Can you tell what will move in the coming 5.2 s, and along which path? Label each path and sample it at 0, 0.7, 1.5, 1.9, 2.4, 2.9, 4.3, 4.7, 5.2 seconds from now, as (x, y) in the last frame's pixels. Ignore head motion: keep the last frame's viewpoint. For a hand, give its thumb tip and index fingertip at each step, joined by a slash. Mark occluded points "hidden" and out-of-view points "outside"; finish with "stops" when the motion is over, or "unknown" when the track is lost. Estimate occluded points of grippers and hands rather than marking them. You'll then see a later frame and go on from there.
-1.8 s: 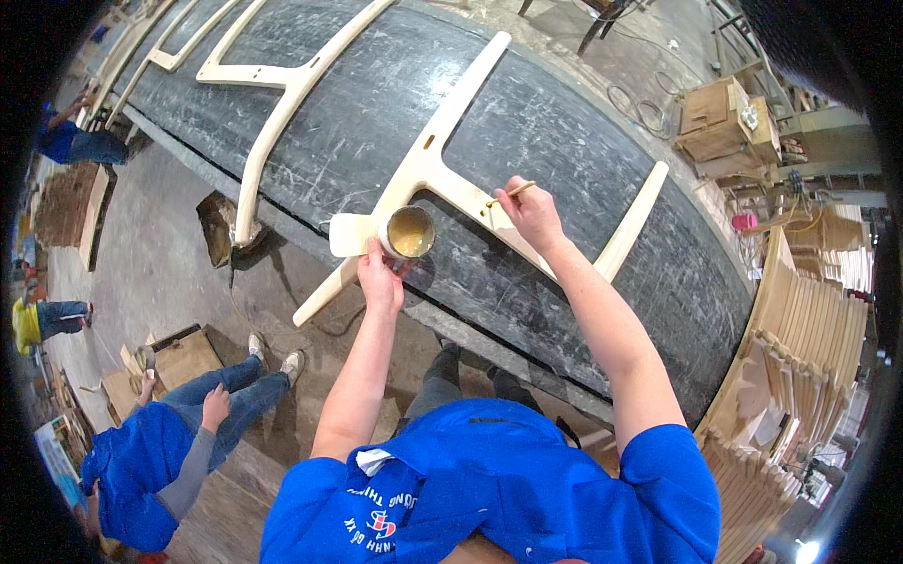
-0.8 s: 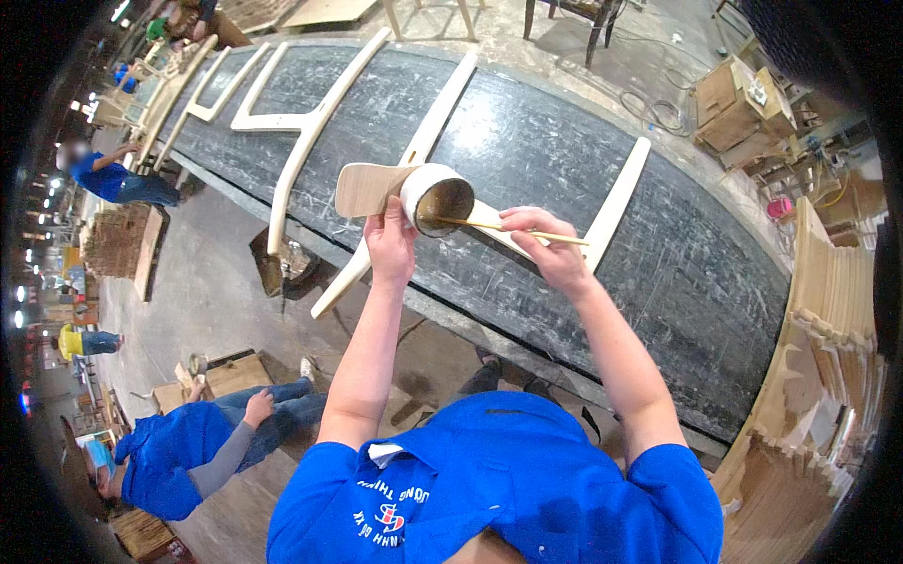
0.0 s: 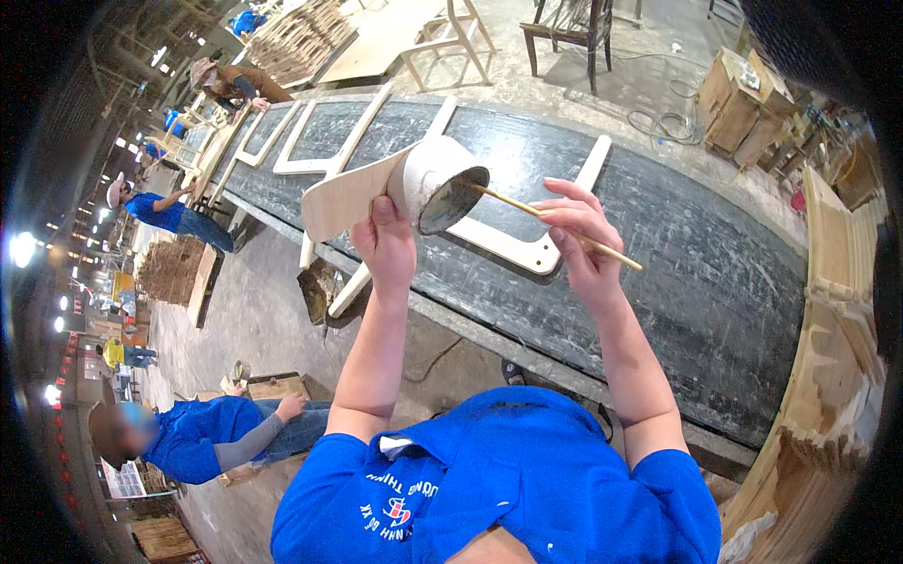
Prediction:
thin wooden glue stick: (553, 224) (548, 214) (579, 229) (587, 214) (593, 224) (574, 209) (536, 214) (534, 208) (517, 215)
white glue cup with wooden handle: (440, 185) (469, 184) (519, 229) (522, 234) (532, 227) (525, 226) (267, 439) (274, 437) hidden
left hand: (375, 200)/(378, 181) (425, 198)/(427, 178) (487, 230)/(498, 224) (493, 237)/(507, 230) (500, 233)/(513, 227) (492, 233)/(503, 228) (259, 440)/(264, 434) (269, 443)/(272, 436) (276, 440)/(281, 434)
right hand: (543, 231)/(539, 224) (567, 212)/(558, 212) (599, 220)/(593, 233) (601, 213)/(598, 209) (609, 216)/(607, 230) (584, 201)/(583, 206) (527, 214)/(538, 217) (526, 207)/(537, 211) (511, 218)/(519, 217)

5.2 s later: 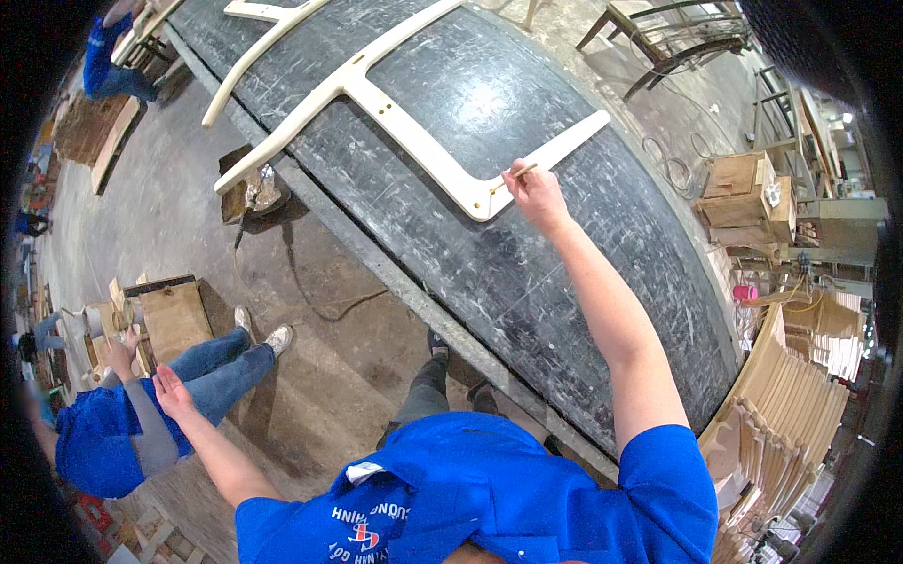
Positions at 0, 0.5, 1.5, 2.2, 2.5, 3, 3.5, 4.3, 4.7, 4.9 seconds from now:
thin wooden glue stick: (514, 178) (543, 200) (497, 192) (532, 198) (543, 214) (670, 282) (715, 432) (718, 546) (678, 541) (661, 520)
brown glue cup with wooden handle: hidden hidden hidden (170, 293) (238, 320) (362, 315) (587, 345) (553, 400) (557, 406) (542, 417)
pale wooden chair side frame: hidden hidden hidden hidden hidden hidden hidden (815, 450) (716, 365) (660, 356)
left hand: (148, 370)/(153, 359) (223, 402)/(226, 396) (249, 422)/(251, 415) (264, 415)/(271, 395) (232, 396)/(242, 354) (341, 364)/(352, 324) (619, 388)/(632, 361) (549, 426)/(565, 413) (561, 436)/(576, 425) (551, 448)/(565, 435)
right hand: (505, 178)/(514, 181) (540, 198)/(541, 198) (496, 197)/(498, 193) (537, 196)/(537, 195) (542, 216)/(537, 215) (692, 268)/(680, 274) (814, 488)/(812, 485) (737, 549)/(745, 534) (687, 543)/(687, 522) (660, 519)/(658, 509)

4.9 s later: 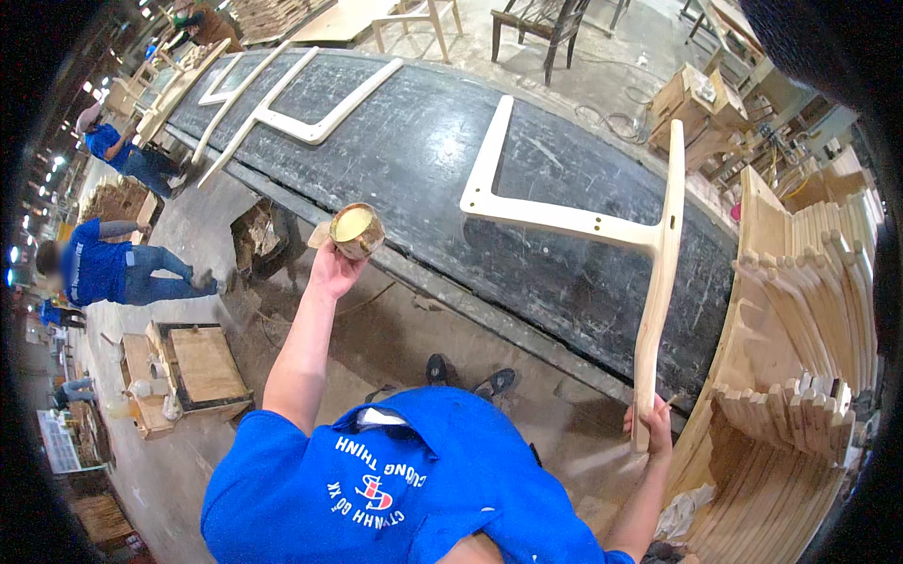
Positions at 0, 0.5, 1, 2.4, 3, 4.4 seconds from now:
thin wooden glue stick: (652, 413) (643, 247) (547, 194) (531, 182) (505, 188) (564, 193)
brown glue cup with wooden handle: (356, 230) (441, 236) (426, 240) (450, 221) (405, 254) (510, 217)
pale wooden chair side frame: (571, 221) (553, 232) stops
left hand: (339, 229)/(358, 222) (412, 228)/(434, 226) (397, 231)/(412, 228) (428, 218)/(446, 214) (385, 254)/(403, 246) (485, 211)/(502, 208)
right hand: (645, 407)/(637, 395) (640, 246)/(638, 244) (536, 189)/(536, 193) (530, 174)/(533, 181) (498, 187)/(505, 189) (563, 186)/(561, 194)

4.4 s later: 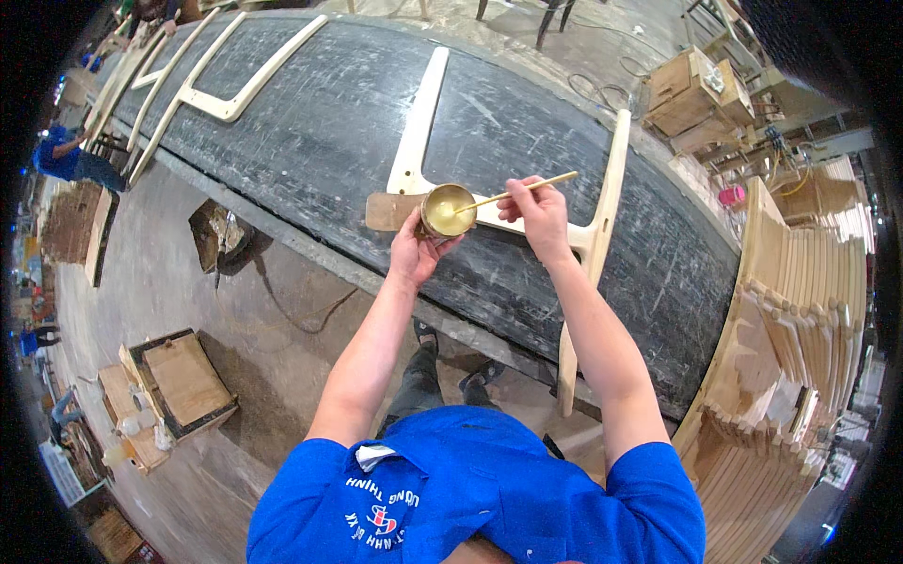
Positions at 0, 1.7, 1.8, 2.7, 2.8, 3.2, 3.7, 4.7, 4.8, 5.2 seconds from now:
thin wooden glue stick: (516, 192) (572, 207) (571, 207) (627, 241) (636, 244) (637, 251) (644, 222) (637, 238) (658, 248) hidden
brown glue cup with wooden handle: (449, 211) (441, 246) (442, 246) (559, 241) (564, 241) (596, 233) (532, 243) (503, 261) (508, 259) (597, 283)
left hand: (416, 207)/(439, 200) (416, 249)/(436, 238) (417, 249)/(436, 238) (538, 236)/(552, 230) (542, 236)/(556, 231) (575, 229)/(590, 223) (512, 245)/(527, 236) (483, 262)/(500, 250) (488, 259)/(503, 248) (591, 279)/(602, 272)
right hand: (515, 183)/(513, 191) (566, 207)/(572, 209) (564, 208)/(570, 209) (634, 234)/(628, 236) (648, 241)/(642, 241) (651, 245)/(644, 255) (644, 219)/(646, 223) (632, 243)/(629, 239) (655, 255)/(650, 248) (841, 412)/(847, 405)

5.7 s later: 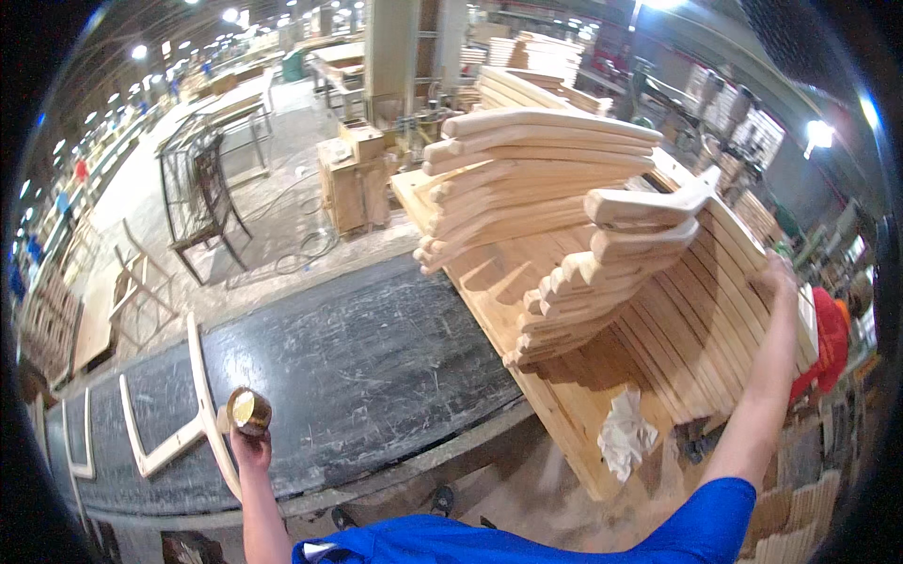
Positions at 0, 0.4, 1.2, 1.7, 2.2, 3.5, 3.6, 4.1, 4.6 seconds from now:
thin wooden glue stick: hidden hidden (332, 336) (261, 367) (269, 374) (281, 360) (279, 364) (285, 374) (291, 375)
brown glue cup with wooden handle: (248, 412) (256, 415) (210, 488) (258, 426) (274, 413) (291, 432) (293, 436) (304, 446) (304, 431)
pale wooden chair side frame: (734, 233) (727, 191) (380, 344) (384, 381) stops
left hand: (233, 414)/(246, 405) (243, 420)/(252, 410) (202, 497)/(205, 485) (237, 431)/(251, 425) (252, 418)/(267, 414) (275, 441)/(284, 429) (278, 445)/(287, 434) (290, 457)/(298, 446) (289, 443)/(298, 432)
right hand: (750, 278)/(767, 255) (762, 241)/(770, 220) (330, 381)/(323, 355) (244, 356)/(261, 365) (264, 374)/(270, 376) (278, 362)/(284, 359) (277, 367)/(282, 364) (281, 376)/(287, 372) (294, 377)/(292, 373)

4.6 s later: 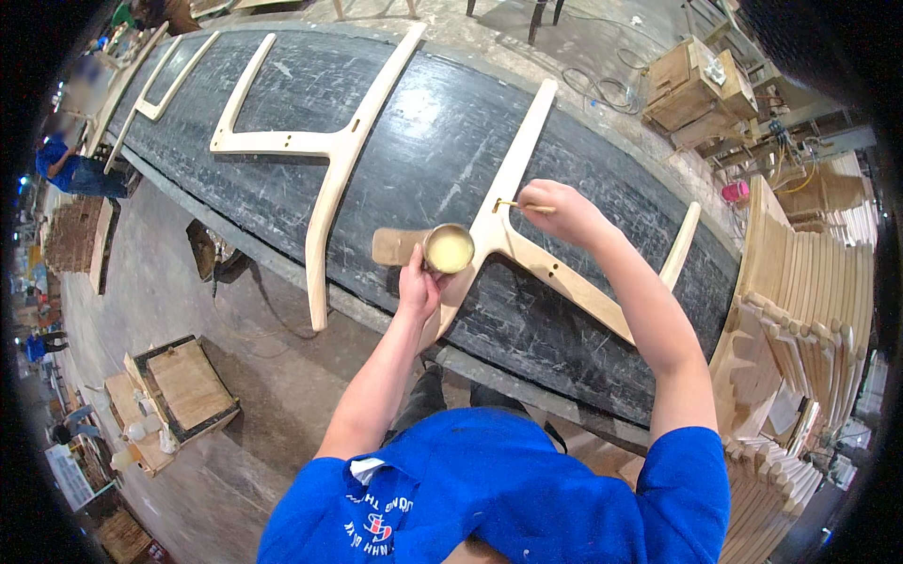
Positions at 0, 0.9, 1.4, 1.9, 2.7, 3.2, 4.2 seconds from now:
thin wooden glue stick: (525, 206) (589, 286) (604, 288) (593, 277) (633, 299) (672, 343) (675, 358)
brown glue cup with wooden handle: (449, 250) (535, 264) (480, 274) (468, 290) (529, 288) (601, 306) (572, 322)
left hand: (417, 245)/(439, 241) (504, 254)/(524, 249) (450, 272)/(471, 264) (438, 290)/(458, 278) (501, 284)/(515, 276) (582, 296)/(594, 293) (554, 318)/(567, 310)
right hand: (525, 212)/(528, 206) (609, 283)/(604, 292) (601, 283)/(605, 289) (589, 275)/(598, 280) (634, 300)/(632, 295) (686, 346)/(683, 344) (674, 357)/(676, 360)

